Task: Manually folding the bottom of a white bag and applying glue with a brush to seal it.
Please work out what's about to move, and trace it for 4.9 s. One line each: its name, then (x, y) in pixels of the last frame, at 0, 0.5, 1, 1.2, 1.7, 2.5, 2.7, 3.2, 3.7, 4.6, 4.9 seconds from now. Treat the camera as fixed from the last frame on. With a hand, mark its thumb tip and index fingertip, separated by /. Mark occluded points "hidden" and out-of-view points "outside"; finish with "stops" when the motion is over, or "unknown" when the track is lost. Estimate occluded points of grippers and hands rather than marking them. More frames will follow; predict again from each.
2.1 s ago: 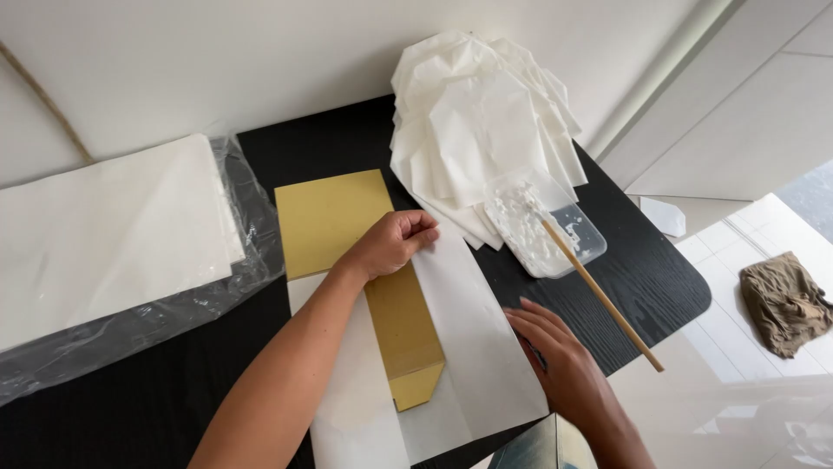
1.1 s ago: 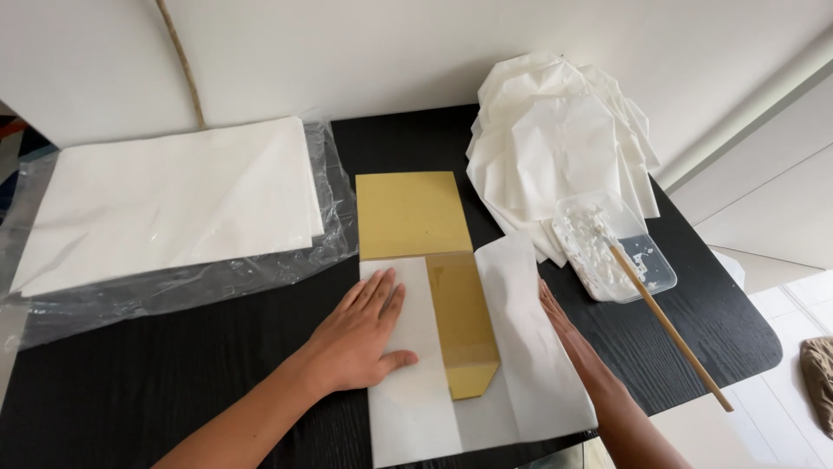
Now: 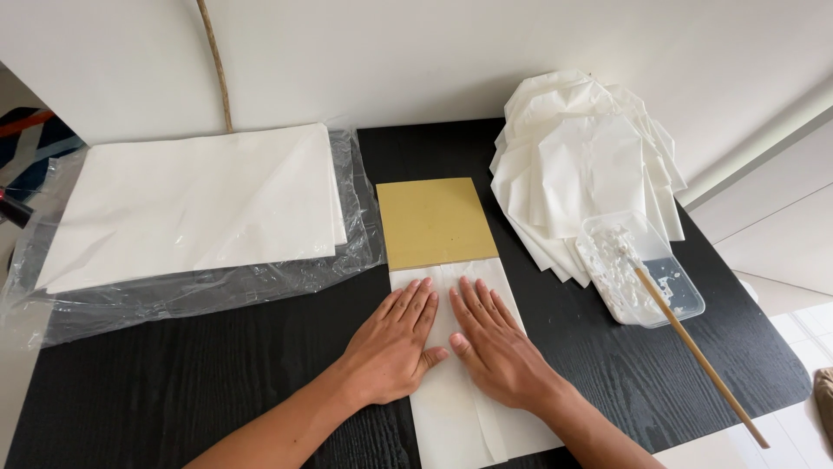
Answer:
white paper bag: (462, 362) (466, 350) (470, 354) (465, 356) (468, 359) (463, 356) (465, 354) (460, 342) (456, 334) stops
yellow cardboard template: (436, 224) (436, 224) (436, 224) (436, 224) (436, 224) (436, 224) (436, 224) (436, 224) (439, 210) (434, 207) (424, 195)
left hand: (450, 351)/(437, 294) (447, 348)/(437, 293) (443, 349)/(436, 294) (445, 348)/(438, 292) (455, 355)/(437, 289) (441, 336)/(428, 283) (446, 345)/(429, 282) (442, 339)/(438, 298) (454, 454)/(446, 346) (433, 407)/(422, 369) (432, 356)/(432, 326)
right hand: (455, 339)/(453, 290) (450, 396)/(446, 333) outside/(436, 416) (469, 357)/(483, 300) (434, 318)/(450, 267) (436, 399)/(455, 334) (431, 461)/(458, 381) (514, 424)/(503, 375) (505, 422)/(502, 359) (507, 384)/(481, 345) (494, 348)/(474, 318)

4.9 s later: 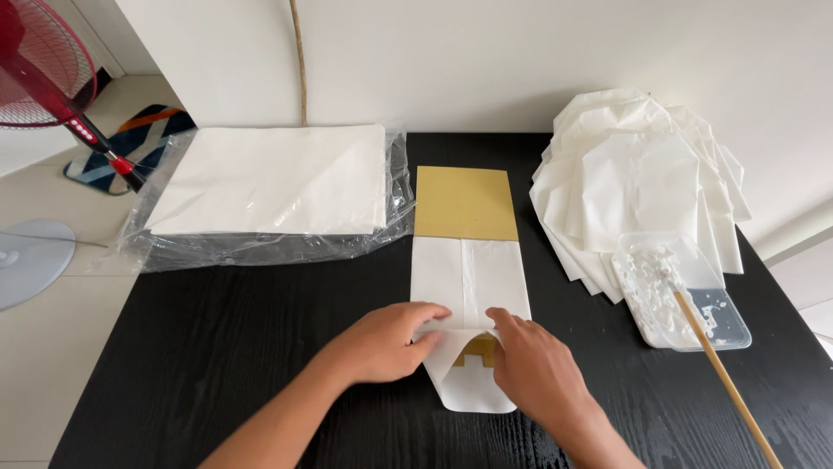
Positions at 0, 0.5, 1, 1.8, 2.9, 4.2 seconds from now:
white paper bag: (470, 319) (466, 306) (466, 307) (469, 291) (474, 292) (474, 296)
left hand: (441, 335)/(447, 312) (455, 316)/(458, 311) (459, 300)/(451, 307) (466, 266)/(453, 285) (476, 270)/(475, 273) (457, 293)/(466, 291)
right hand: (505, 345)/(491, 315) (491, 310)/(488, 297) (497, 342)/(487, 301) (490, 279)/(484, 269) (487, 272)/(489, 293) (482, 277)/(490, 276)

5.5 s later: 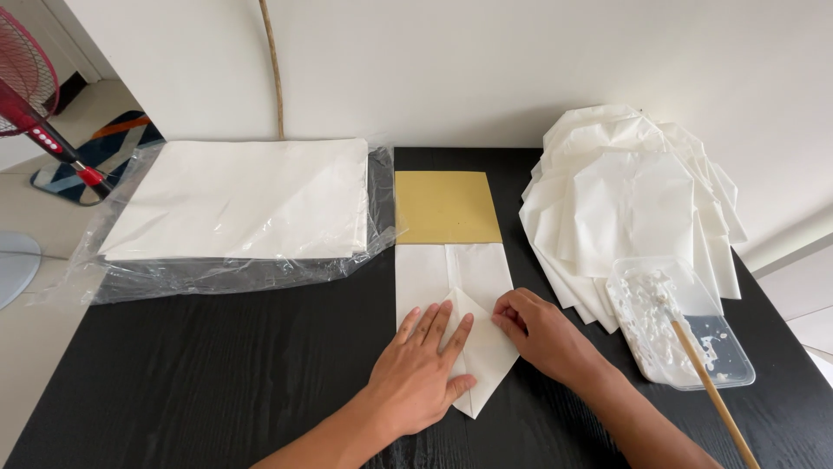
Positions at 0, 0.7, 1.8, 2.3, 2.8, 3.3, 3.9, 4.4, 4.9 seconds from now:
left hand: (476, 376)/(471, 317) (488, 426)/(468, 313) (450, 344)/(460, 334) (459, 354)/(454, 338) (458, 354)/(453, 339) (454, 396)/(454, 339) (444, 347)/(449, 322) (436, 332)/(437, 331) (437, 332)/(431, 332)
right hand: (498, 318)/(499, 322) (481, 401)/(481, 314) (484, 338)/(471, 341) (474, 364)/(465, 361) (458, 361)/(468, 351) (453, 362)/(470, 349) (486, 347)/(478, 337) (517, 379)/(506, 347) unknown

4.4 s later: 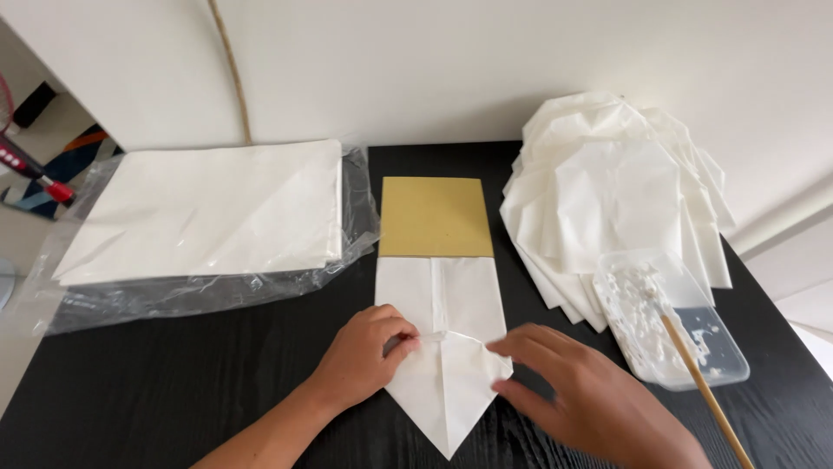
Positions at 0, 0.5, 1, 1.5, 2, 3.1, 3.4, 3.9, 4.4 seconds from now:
white paper bag: (441, 344) (437, 338) (427, 331) (428, 334) stops
wooden glue brush: (704, 388) (704, 388) (704, 388) (825, 439) (798, 359) (540, 321) (541, 321) (544, 324) (546, 326)
left hand: (415, 342)/(416, 341) (416, 342)/(410, 342) (407, 342)/(400, 342) (408, 342)/(403, 342) (413, 339)/(414, 336) (395, 345)/(413, 306) (395, 346)/(415, 299) stops

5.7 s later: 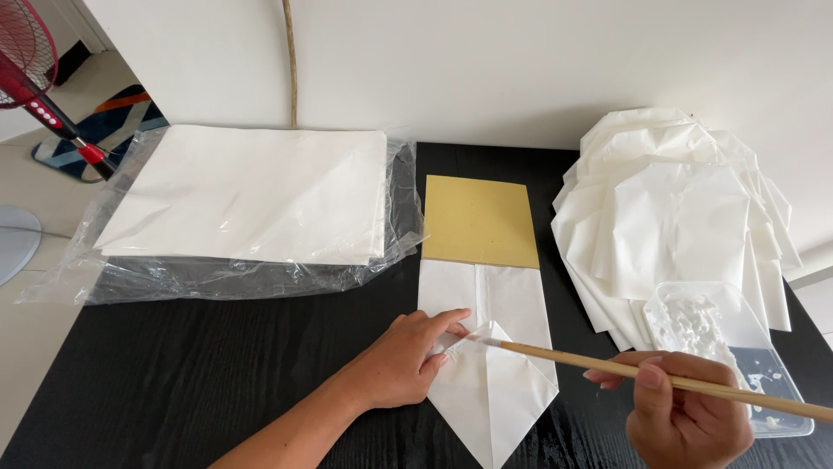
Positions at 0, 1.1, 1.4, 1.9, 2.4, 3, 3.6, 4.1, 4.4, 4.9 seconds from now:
wooden glue brush: (657, 377) (672, 356) (674, 349) (680, 337) (670, 323) (675, 325) (693, 333) (709, 332) (690, 328) (678, 325)
left hand: (443, 358)/(472, 314) (442, 359)/(472, 317) (442, 360)/(472, 318) (444, 360)/(472, 318) (444, 360)/(473, 317) (444, 360)/(473, 317) (444, 359)/(474, 318) (463, 362)/(477, 309) (509, 364)/(485, 304) (507, 362)/(497, 300)
right hand: (649, 359)/(645, 365) (693, 335)/(682, 350) (684, 330)/(677, 342) (691, 320)/(680, 330) (682, 307)/(670, 320) (685, 308)/(671, 324) (699, 313)/(685, 328) (731, 318)/(710, 327) (717, 316)/(703, 320) (696, 315)/(688, 317)

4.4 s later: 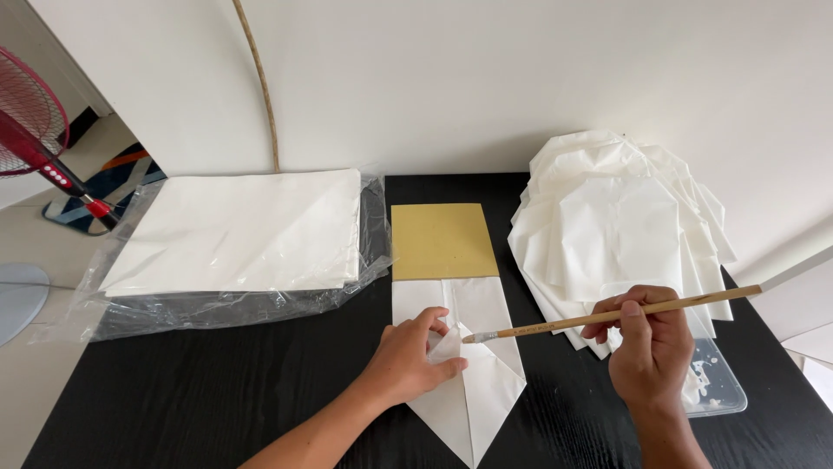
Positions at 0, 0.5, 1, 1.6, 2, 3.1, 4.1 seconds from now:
wooden glue brush: (612, 315) (604, 314) (611, 322) (616, 330) (627, 304) (624, 306) (634, 313)
left hand: (468, 364)/(448, 313) (470, 365)/(460, 309) (469, 364)/(465, 307) stops
right hand: (632, 303)/(622, 308) (617, 303)/(611, 306) (615, 314)/(616, 311) (614, 319)/(612, 319) (636, 283)/(631, 293) (632, 286)/(629, 293) (635, 294)/(632, 305)

